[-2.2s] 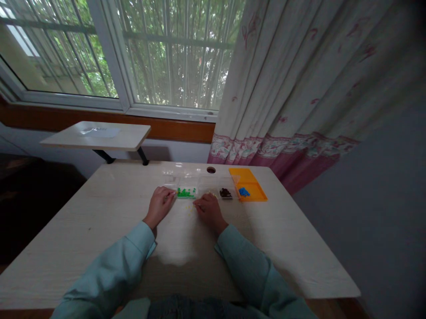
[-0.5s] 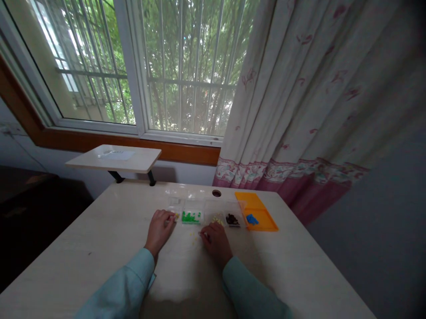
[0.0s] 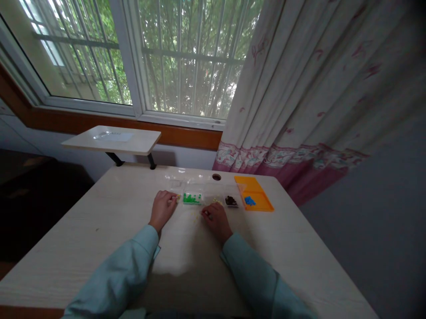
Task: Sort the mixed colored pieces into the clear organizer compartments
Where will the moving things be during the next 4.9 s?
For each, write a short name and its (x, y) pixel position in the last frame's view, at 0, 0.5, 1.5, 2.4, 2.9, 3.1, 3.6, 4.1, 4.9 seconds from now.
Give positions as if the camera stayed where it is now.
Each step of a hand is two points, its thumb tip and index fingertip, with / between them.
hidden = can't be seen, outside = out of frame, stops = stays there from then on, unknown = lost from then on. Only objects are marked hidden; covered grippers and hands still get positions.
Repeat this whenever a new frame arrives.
left hand: (176, 198)/(177, 198) (175, 197)/(177, 196) (187, 208)/(190, 205) (199, 217)/(197, 216) (177, 198)/(177, 198) (176, 199)/(176, 198) (173, 199)/(177, 195) (192, 212)/(196, 206) (199, 223)/(198, 219)

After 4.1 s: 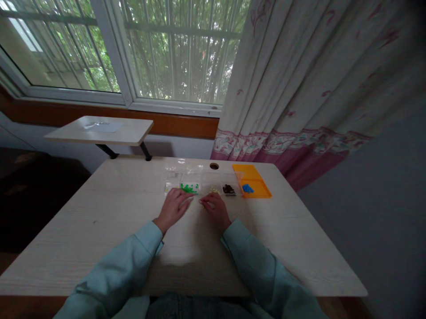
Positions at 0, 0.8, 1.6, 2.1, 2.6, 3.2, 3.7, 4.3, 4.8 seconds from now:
left hand: (189, 201)/(193, 195) (196, 211)/(196, 207) (195, 211)/(193, 210) (185, 198)/(190, 197) (165, 184)/(168, 182) (167, 186)/(169, 183) (169, 187)/(171, 183) (184, 197)/(187, 191) (198, 213)/(195, 212)
right hand: (201, 202)/(200, 202) (197, 208)/(196, 209) (198, 209)/(195, 208) (206, 200)/(201, 199) (205, 208)/(205, 206) (206, 207)/(206, 208) (207, 206)/(206, 208) (203, 204)/(204, 207) (196, 208)/(198, 213)

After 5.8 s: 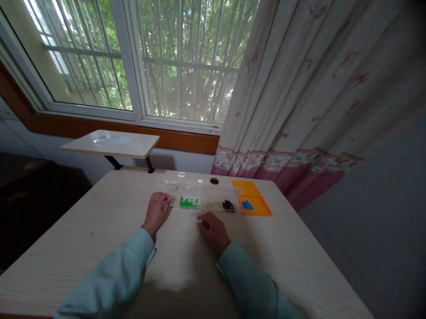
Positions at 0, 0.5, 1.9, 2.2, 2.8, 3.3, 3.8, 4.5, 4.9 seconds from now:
left hand: (171, 199)/(170, 202) (170, 200)/(173, 197) (195, 221)/(192, 224) (185, 209)/(184, 212) (177, 202)/(177, 204) (172, 199)/(170, 208) (166, 195)/(166, 201) (198, 228)/(190, 228) (198, 228)/(192, 229)
right hand: (201, 225)/(197, 220) (204, 222)/(202, 221) (198, 218)/(199, 226) (202, 216)/(199, 217) (195, 228)/(191, 226) (195, 225)/(196, 226) stops

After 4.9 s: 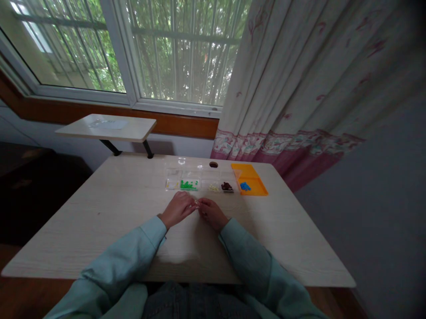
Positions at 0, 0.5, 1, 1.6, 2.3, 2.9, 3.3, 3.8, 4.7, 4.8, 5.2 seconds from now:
left hand: (198, 207)/(192, 208) (189, 196)/(188, 202) (179, 187)/(179, 195) (168, 181)/(170, 180) (169, 182)/(171, 178) (174, 185)/(178, 181) (192, 196)/(197, 190) (194, 198)/(197, 194) (181, 188)/(182, 189) (174, 184)/(174, 187) (167, 180)/(168, 186)
right hand: (196, 202)/(199, 207) (199, 199)/(193, 204) (199, 199)/(193, 203) (198, 197)/(194, 199) (192, 199)/(192, 197) (195, 197)/(195, 198) (197, 193)/(197, 195) (197, 193)/(196, 197) (198, 192)/(193, 198) (197, 193)/(192, 197) (189, 202)/(187, 195)

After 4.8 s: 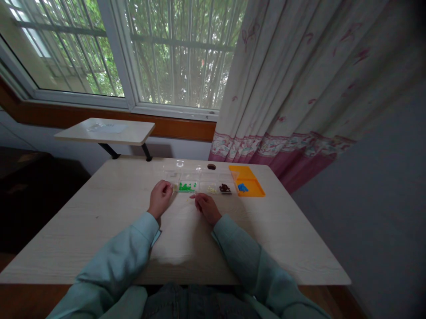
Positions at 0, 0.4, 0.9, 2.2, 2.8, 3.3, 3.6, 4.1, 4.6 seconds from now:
left hand: (173, 186)/(173, 189) (166, 182)/(167, 189) (166, 183)/(169, 179) (184, 194)/(189, 191) (181, 192)/(187, 190) (190, 201)/(193, 193) (191, 202)/(193, 196) (189, 199)/(191, 197) (170, 183)/(170, 188)
right hand: (196, 195)/(191, 199) (188, 204)/(186, 197) (190, 202)/(189, 202) (182, 218)/(183, 216) (170, 236)/(171, 235) (196, 196)/(196, 198) (193, 198)/(193, 201) (194, 197)/(195, 205) (195, 196)/(190, 200)

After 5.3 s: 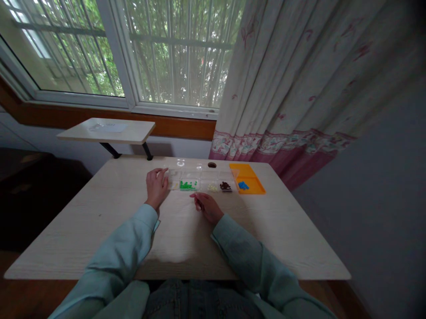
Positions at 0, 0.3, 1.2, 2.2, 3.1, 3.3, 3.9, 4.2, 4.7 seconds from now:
left hand: (168, 177)/(168, 169) (176, 175)/(175, 165) (177, 184)/(178, 176) (177, 183)/(180, 176) (183, 187)/(186, 179) stops
right hand: (196, 194)/(192, 198) (198, 193)/(193, 197) (197, 194)/(192, 198) (190, 197)/(189, 185) (215, 174)/(211, 168) (213, 187)/(212, 174) (205, 200)/(211, 186) (203, 197)/(210, 185) (229, 175)/(227, 166)

